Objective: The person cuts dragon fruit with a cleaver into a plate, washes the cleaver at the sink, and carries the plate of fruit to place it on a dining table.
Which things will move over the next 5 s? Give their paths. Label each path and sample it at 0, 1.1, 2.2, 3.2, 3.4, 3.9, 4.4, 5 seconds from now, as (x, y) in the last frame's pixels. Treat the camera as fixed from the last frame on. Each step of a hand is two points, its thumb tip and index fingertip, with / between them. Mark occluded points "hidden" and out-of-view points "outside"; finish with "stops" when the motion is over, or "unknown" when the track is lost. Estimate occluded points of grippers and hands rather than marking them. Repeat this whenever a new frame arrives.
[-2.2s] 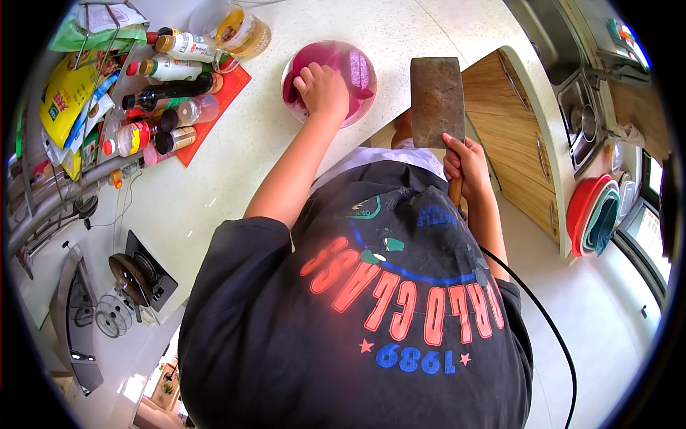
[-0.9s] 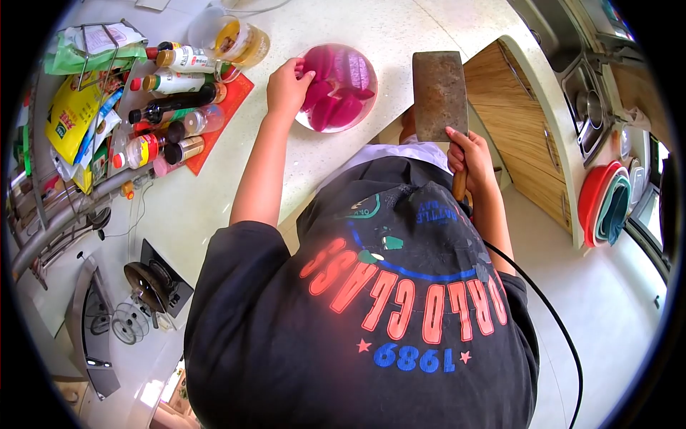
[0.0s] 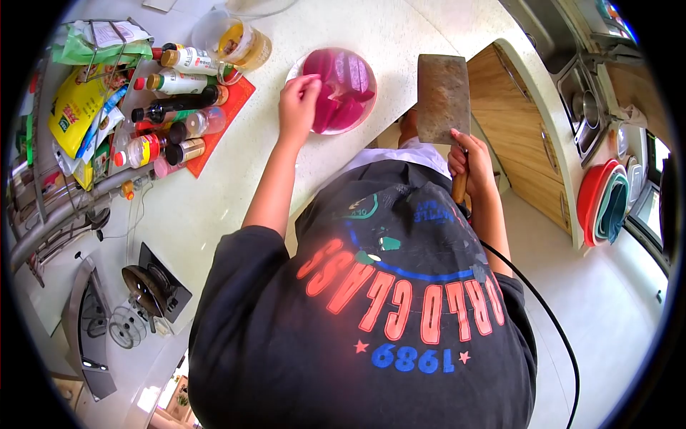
cleaver with wooden handle: (444, 102) (589, 62) (599, 56) (602, 65) (607, 63) (598, 65) (591, 62) (588, 55)
left hand: (315, 84)/(320, 79) outside (577, 13)/(580, 15) (578, 17)/(581, 19) (579, 17)/(582, 19) (573, 12)/(580, 23) (572, 15)/(572, 17) (565, 11)/(568, 14)
right hand: (456, 130)/(459, 141) (601, 86)/(606, 90) (615, 81)/(614, 81) (618, 93)/(617, 90) (622, 90)/(621, 89) (615, 92)/(615, 93) (598, 82)/(596, 88) (593, 75)/(591, 82)

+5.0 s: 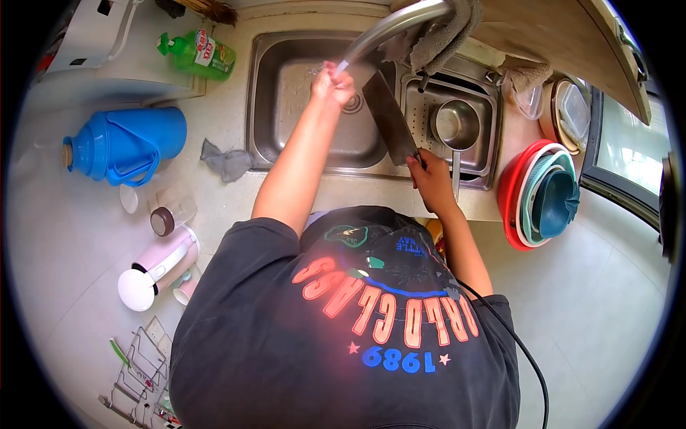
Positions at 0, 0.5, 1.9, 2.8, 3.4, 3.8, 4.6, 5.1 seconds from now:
cleaver with wooden handle: (390, 120) (381, 118) (306, 68) (321, 90) (317, 98) (317, 93) (339, 91) (346, 78)
left hand: (328, 58)/(331, 67) (341, 64)/(333, 58) (309, 83)/(319, 92) (318, 98)/(324, 99) (311, 98)/(321, 108) (313, 101)/(318, 117) (319, 88)/(327, 93) (323, 78)/(342, 75)
right hand: (409, 159)/(413, 169) (399, 155)/(405, 166) (332, 96)/(336, 102) (333, 61)/(330, 65) (323, 103)/(317, 93) (334, 65)/(326, 68) (382, 86)/(387, 75) (373, 136)/(379, 132)

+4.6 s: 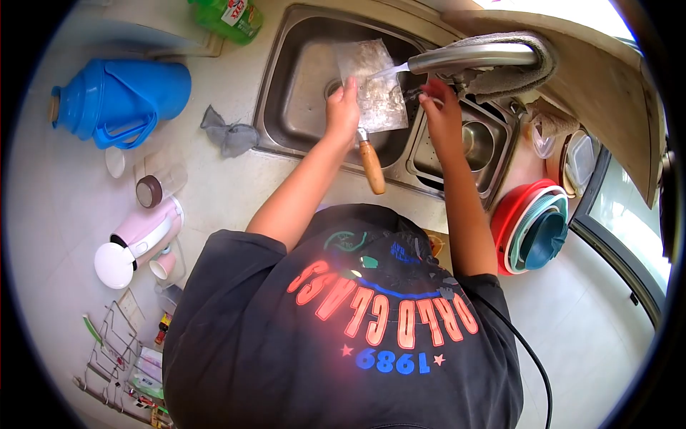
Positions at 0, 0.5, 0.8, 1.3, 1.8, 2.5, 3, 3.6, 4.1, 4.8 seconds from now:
cleaver with wooden handle: (373, 88) (387, 77) (397, 91) (390, 91) (369, 65) (355, 92) (380, 140) (568, 243) (563, 239) (566, 281)
metal faucet lever: (456, 99) (456, 99) (456, 99) (456, 99) (456, 99) (458, 103) (473, 103) stops
left hand: (354, 80)/(358, 85) (360, 70)/(380, 71) (308, 45)/(342, 35) (315, 74)/(321, 70) (278, 92)/(291, 100) (349, 98)/(344, 98) (360, 132)/(362, 130) (277, 98)/(284, 99) (356, 137)/(351, 121) (399, 210)/(400, 167)
right hand: (421, 96)/(427, 85) (404, 147)/(407, 141) (415, 169)/(421, 158) (421, 151)/(408, 145) (418, 126)/(391, 116) (459, 92)/(448, 91) (405, 187)/(411, 176) (542, 264)/(546, 266) (547, 253)/(547, 244) (513, 233)/(496, 204)

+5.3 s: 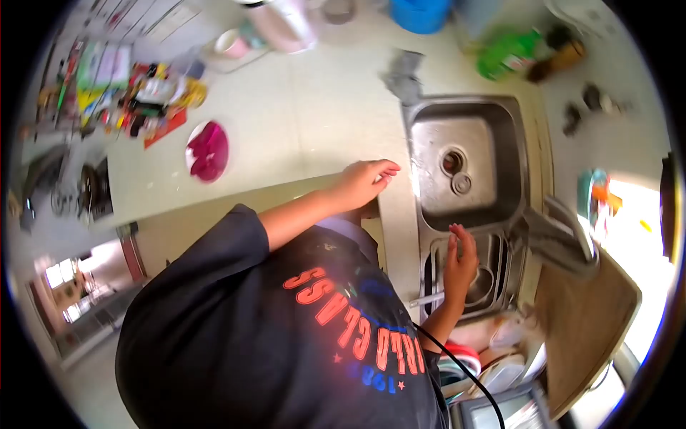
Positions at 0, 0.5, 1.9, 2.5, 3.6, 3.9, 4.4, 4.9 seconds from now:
white plate of sliced dragon fruit: (207, 151) (207, 151) (190, 162) (136, 223) (96, 266) (95, 271) (98, 287) (98, 287)
left hand: (389, 177)/(397, 171) (209, 166)/(216, 160) (179, 178)/(185, 177) (148, 250)/(151, 246) (105, 283)/(105, 278) (101, 288)/(101, 286) (104, 300)/(104, 299) (102, 298)/(103, 296)
right hand: (454, 237)/(455, 227) (385, 164)/(392, 156) (210, 148)/(210, 144) (131, 198)/(132, 196) (90, 249)/(92, 249) (80, 254)/(80, 254) (34, 218)/(28, 227) (33, 217)/(27, 225)

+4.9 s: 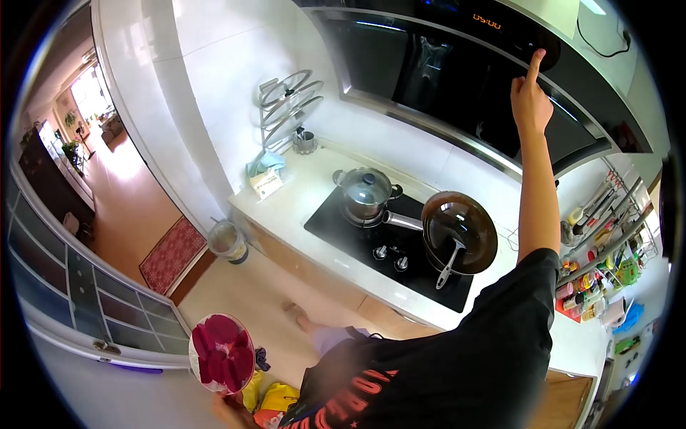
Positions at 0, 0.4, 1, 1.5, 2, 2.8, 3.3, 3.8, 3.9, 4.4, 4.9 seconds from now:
white plate of sliced dragon fruit: (222, 354) (197, 327) (177, 258) (149, 248) (105, 208) (96, 157) (85, 153) (98, 132) (98, 128) (100, 122) (104, 112)
left hand: (216, 389)/(218, 381) (191, 358)/(194, 354) (166, 285)/(168, 284) (138, 267)/(140, 264) (95, 226)/(99, 223) (87, 167)/(89, 167) (78, 165)/(79, 166) (90, 137)/(92, 138) (92, 134)/(93, 134) (94, 128)/(95, 129) (98, 116)/(99, 117)
right hand: (521, 79)/(541, 50) (449, 57)/(445, 19) (394, 31)/(400, 6) (183, 196)/(178, 194) (116, 188)/(118, 192) (106, 145)/(108, 145) (90, 143)/(91, 143) (104, 125)/(106, 125) (104, 121)/(106, 121) (105, 115)/(106, 116) (108, 107)/(110, 107)

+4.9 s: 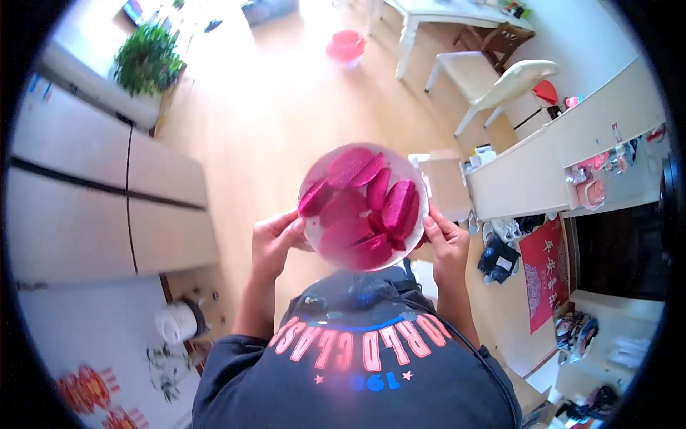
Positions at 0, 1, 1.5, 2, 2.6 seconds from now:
white plate of sliced dragon fruit: (363, 207) outside outside outside outside
left hand: (303, 219)/(309, 208) outside outside outside outside
right hand: (427, 217)/(425, 202) outside outside outside outside

